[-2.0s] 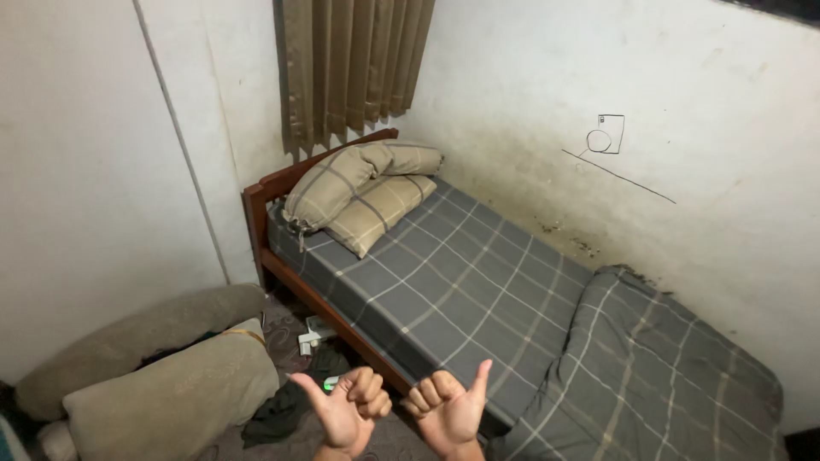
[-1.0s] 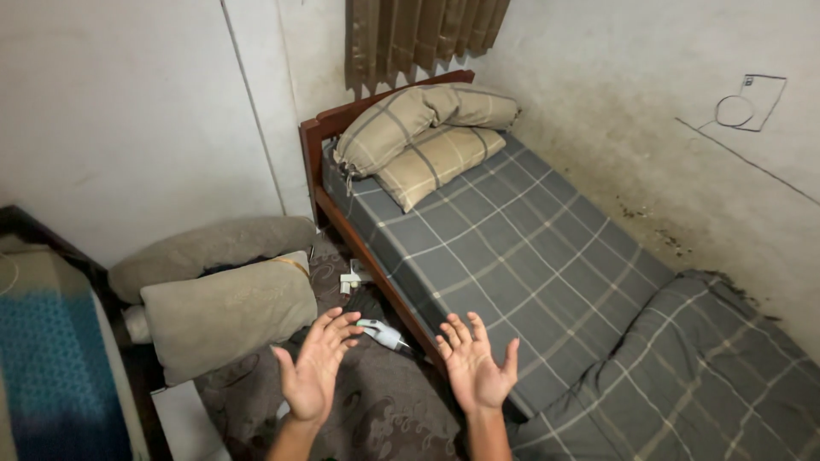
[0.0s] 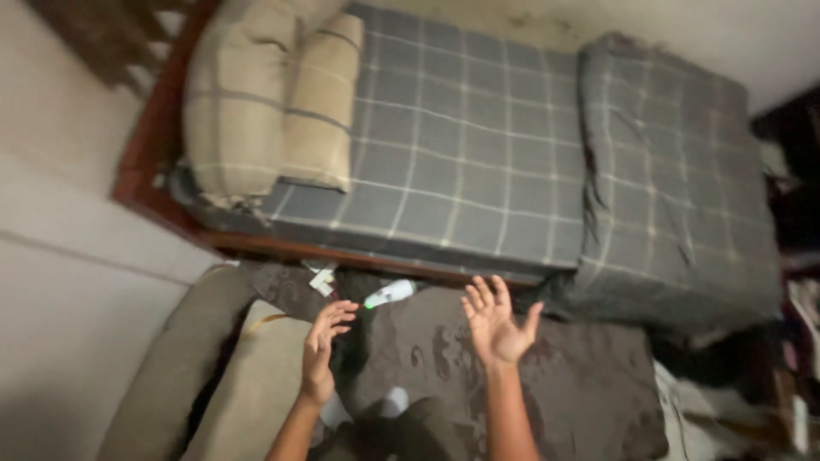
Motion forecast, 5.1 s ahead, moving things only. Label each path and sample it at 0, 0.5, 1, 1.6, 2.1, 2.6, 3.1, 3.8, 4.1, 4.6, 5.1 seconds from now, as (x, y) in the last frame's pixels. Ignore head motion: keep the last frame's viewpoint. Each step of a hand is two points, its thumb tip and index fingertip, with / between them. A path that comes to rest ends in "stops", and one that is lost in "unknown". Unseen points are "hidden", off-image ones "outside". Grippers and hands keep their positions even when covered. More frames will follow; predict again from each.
white handheld vacuum cleaner: (401, 289) (401, 289) (401, 289) (401, 289) (415, 316) (424, 312) (428, 317) (474, 365) (556, 453) outside outside
left hand: (323, 339)/(345, 304) (370, 309)/(376, 293) (382, 315)/(375, 303) (381, 320)/(377, 310) (378, 338)/(376, 336) (384, 335)/(385, 335) (383, 340)/(383, 318) (444, 371)/(449, 355) (500, 451)/(510, 433) outside outside
right hand: (543, 304)/(494, 277) (523, 331)/(481, 308) (469, 323)/(442, 305) (409, 312)/(397, 313) (395, 319)/(395, 320) (403, 312)/(407, 312) (411, 317)/(414, 318) (428, 375)/(430, 375) (492, 434)/(492, 433) outside outside

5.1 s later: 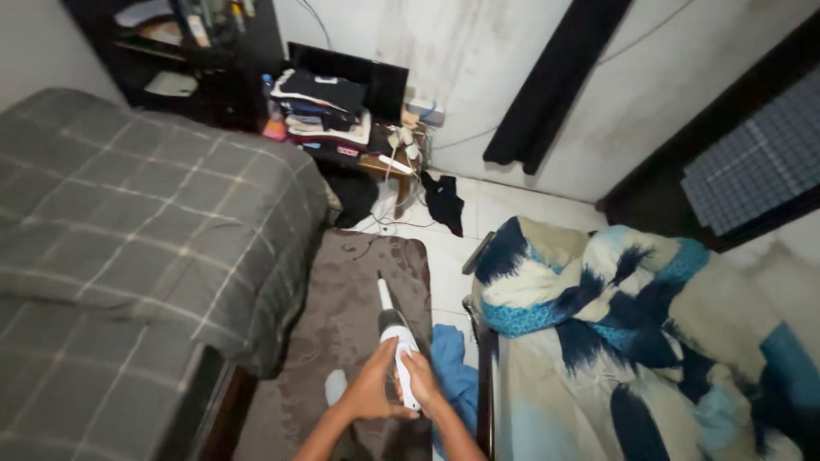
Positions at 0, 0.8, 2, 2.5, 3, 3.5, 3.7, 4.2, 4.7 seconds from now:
white handheld vacuum cleaner: (395, 332) (393, 222) (491, 139) (500, 108) (511, 98) (511, 92) (501, 101) (467, 143) (449, 158)
left hand: (412, 417)/(393, 339) (404, 265)/(394, 222) (515, 149)/(495, 130) (525, 120)/(505, 110) (531, 109)/(514, 98) (528, 98)/(521, 89) (516, 105)/(511, 98) (487, 138)/(481, 134) (465, 148)/(460, 149)
right hand: (404, 354)/(399, 365) (398, 242)/(393, 249) (491, 162)/(486, 169) (505, 124)/(502, 131) (513, 105)/(511, 118) (524, 87)/(532, 100) (518, 94)/(524, 103) (484, 125)/(477, 127) (462, 154)/(450, 150)

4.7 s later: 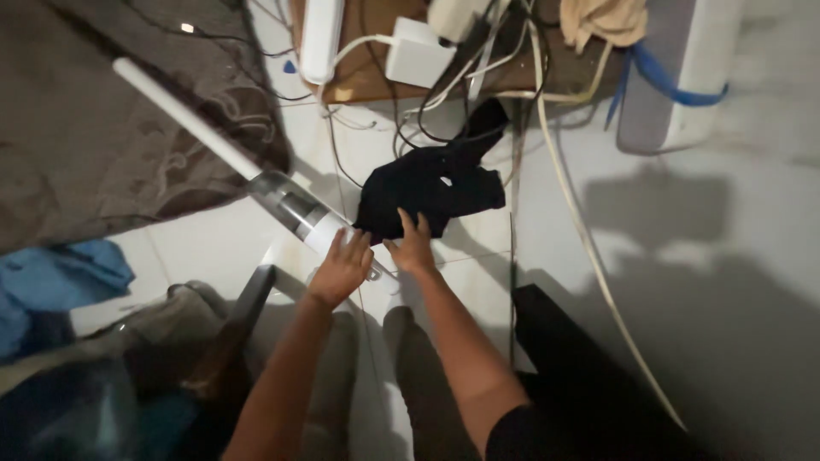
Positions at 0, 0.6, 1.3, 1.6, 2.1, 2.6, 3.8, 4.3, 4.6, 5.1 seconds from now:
white handheld vacuum cleaner: (314, 224) (307, 222) (245, 333) (196, 433) (206, 451) (331, 428) outside outside (364, 447) (407, 360)
small black garment: (429, 186) (420, 176) (381, 283) (356, 365) (427, 394) (640, 223) (497, 83) stops
left hand: (366, 261)/(364, 247) (368, 258)/(362, 241) (317, 375)/(329, 347) (297, 460)/(316, 425) outside outside/(507, 460) outside outside outside outside/(405, 418)
right hand: (385, 243)/(402, 208) (386, 210)/(401, 201) (404, 320)/(416, 307) outside/(432, 424) outside outside/(750, 337) outside outside outside (406, 379)/(402, 367)

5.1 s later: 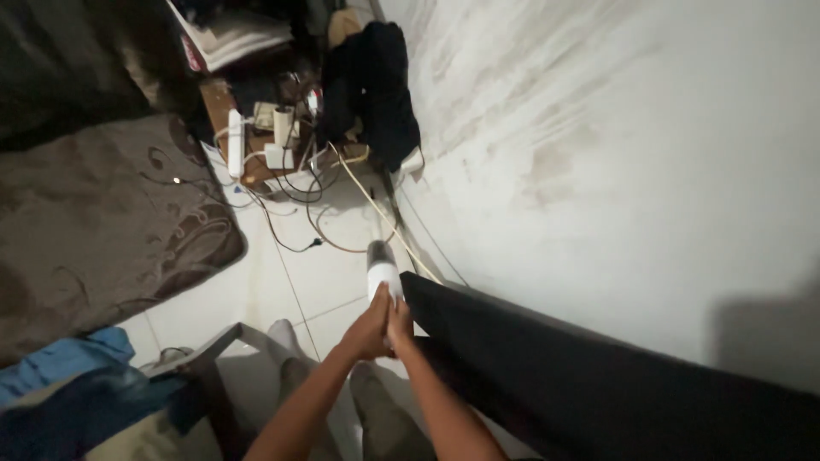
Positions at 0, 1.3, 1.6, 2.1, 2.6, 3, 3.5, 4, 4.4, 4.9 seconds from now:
white handheld vacuum cleaner: (382, 266) (378, 246) (376, 227) (377, 221) (368, 232) (358, 240) (351, 255) (335, 250) (334, 241) (331, 237)
left hand: (399, 357)/(383, 281) (397, 326)/(385, 263) (392, 300)/(376, 239) (391, 294)/(375, 236) (394, 308)/(373, 251) (393, 317)/(362, 261) (389, 332)/(361, 275) (381, 321)/(345, 269) (381, 309)/(341, 259) (384, 299)/(336, 256)
right hand: (389, 294)/(388, 298) (391, 277)/(389, 281) (383, 254)/(383, 258) (383, 245)/(380, 249) (379, 260)/(376, 271) (371, 267)/(368, 278) (367, 286)/(365, 293) (353, 278)/(354, 285) (349, 266)/(351, 276) (346, 265)/(352, 267)

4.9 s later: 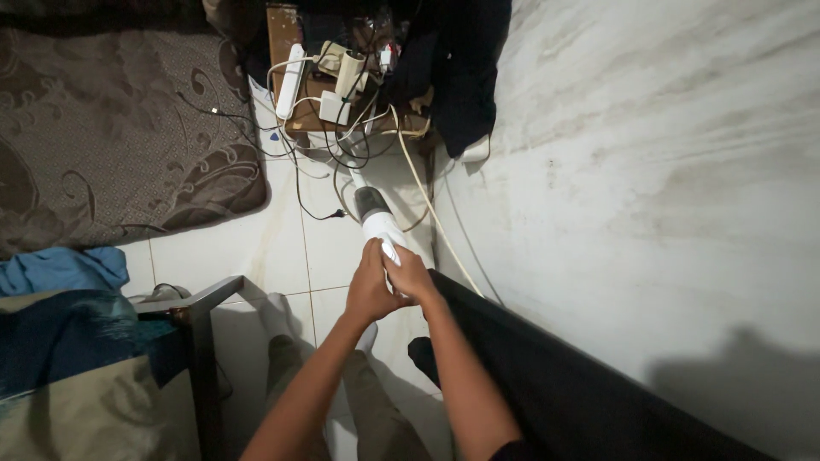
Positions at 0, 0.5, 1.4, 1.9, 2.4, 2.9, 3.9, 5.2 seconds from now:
white handheld vacuum cleaner: (375, 216) (373, 245) (356, 284) (339, 244) (324, 211) (330, 206) (344, 220) (340, 262)
left hand: (416, 303)/(377, 239) (407, 342)/(382, 263) (404, 409)/(373, 311) (378, 344)/(353, 263) (363, 304)/(336, 229) (359, 301)/(340, 227) (360, 320)/(349, 242) (364, 368)/(349, 287)
right hand: (382, 252)/(386, 256) (382, 284)/(382, 288) (374, 344)/(373, 349) (354, 292)/(351, 295) (338, 252)/(339, 261) (337, 249)/(341, 256) (344, 262)/(347, 272) (347, 315)/(347, 319)

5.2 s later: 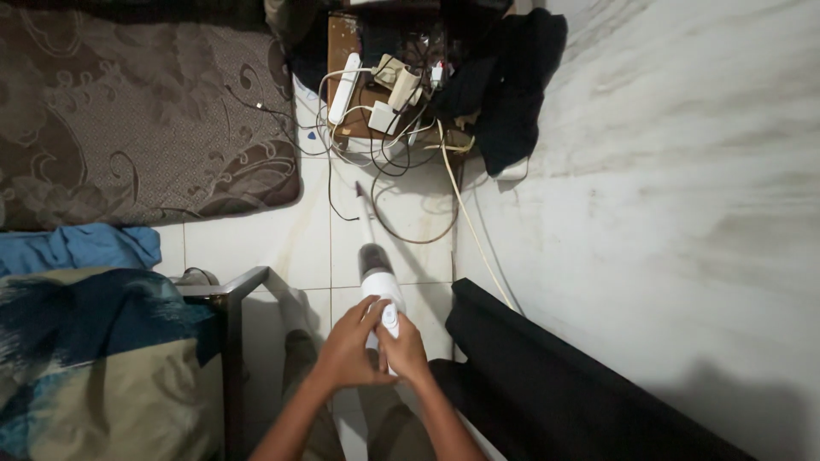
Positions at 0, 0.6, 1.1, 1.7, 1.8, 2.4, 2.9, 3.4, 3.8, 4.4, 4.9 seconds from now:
white handheld vacuum cleaner: (377, 274) (379, 281) (359, 259) (341, 259) (342, 261) (394, 286) (417, 284) (446, 286) (443, 281) (452, 283) (453, 289)
left hand: (394, 379)/(386, 300) (395, 391)/(391, 305) (368, 360)/(361, 275) (332, 351)/(344, 267) (329, 355)/(346, 269) (363, 376)/(392, 294) (392, 364)/(416, 289) (412, 360)/(438, 291) (423, 357)/(437, 284) (437, 363)/(445, 290) (432, 370)/(445, 294)
right hand: (378, 325)/(377, 329) (382, 330)/(380, 334) (357, 299)/(356, 305) (337, 282)/(333, 293) (337, 285)/(336, 295) (382, 310)/(382, 312) (406, 300)/(398, 306) (426, 294)/(428, 294) (418, 297)/(419, 302) (421, 300)/(425, 299) (418, 297)/(430, 297)

